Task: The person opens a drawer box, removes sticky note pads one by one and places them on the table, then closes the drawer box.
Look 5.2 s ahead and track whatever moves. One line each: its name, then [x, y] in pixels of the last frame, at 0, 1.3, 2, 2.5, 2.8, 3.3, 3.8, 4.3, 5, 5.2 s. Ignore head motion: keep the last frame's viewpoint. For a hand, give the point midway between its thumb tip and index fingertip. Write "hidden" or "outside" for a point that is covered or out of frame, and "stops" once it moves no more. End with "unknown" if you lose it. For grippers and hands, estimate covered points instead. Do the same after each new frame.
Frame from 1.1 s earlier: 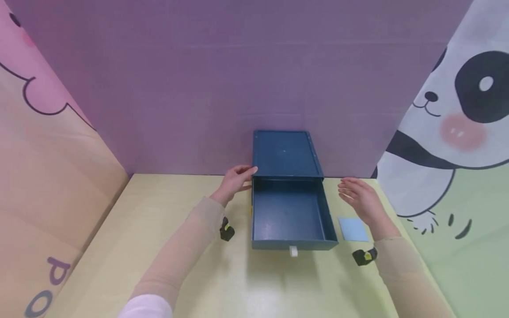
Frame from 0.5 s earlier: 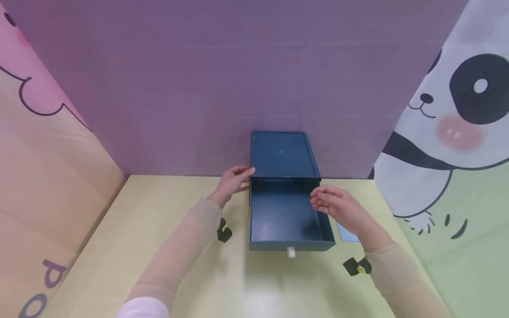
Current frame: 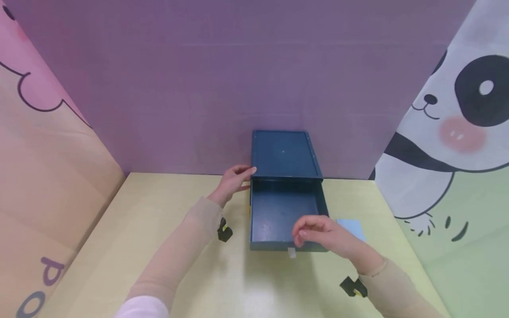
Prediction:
right hand: [297, 237] [288, 269] [287, 262] [287, 261] [282, 255] [282, 251] [283, 247] [282, 243] [282, 239] [283, 237]

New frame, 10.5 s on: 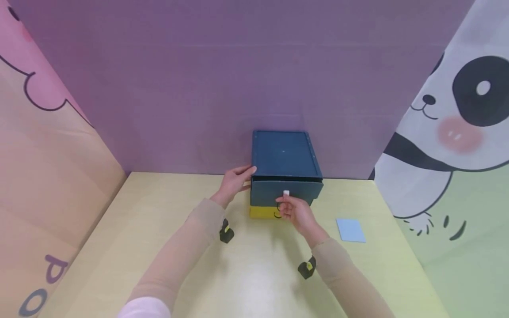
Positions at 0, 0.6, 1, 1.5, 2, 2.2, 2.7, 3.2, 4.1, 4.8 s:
right hand: [281, 198] [283, 198] [284, 197] [282, 195] [282, 194] [282, 193] [279, 190] [281, 194] [281, 212] [286, 215]

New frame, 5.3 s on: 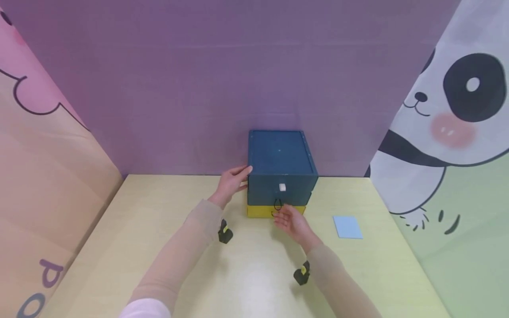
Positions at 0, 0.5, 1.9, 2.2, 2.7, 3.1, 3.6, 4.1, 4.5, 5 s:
right hand: [282, 208] [279, 206] [276, 207] [276, 208] [274, 209] [274, 211] [275, 213] [275, 215] [275, 217] [275, 220]

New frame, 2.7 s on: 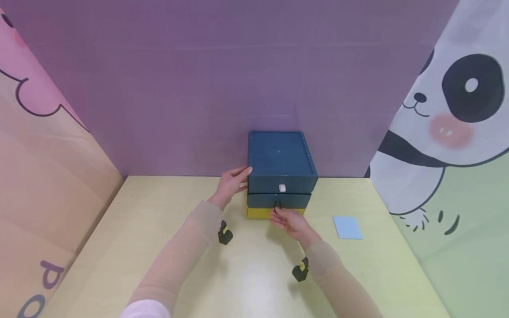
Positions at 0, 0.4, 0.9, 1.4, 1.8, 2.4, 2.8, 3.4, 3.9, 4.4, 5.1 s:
right hand: [274, 209] [274, 212] [275, 213] [275, 216] [275, 218] [275, 220] [275, 223] [276, 226] [276, 227] stops

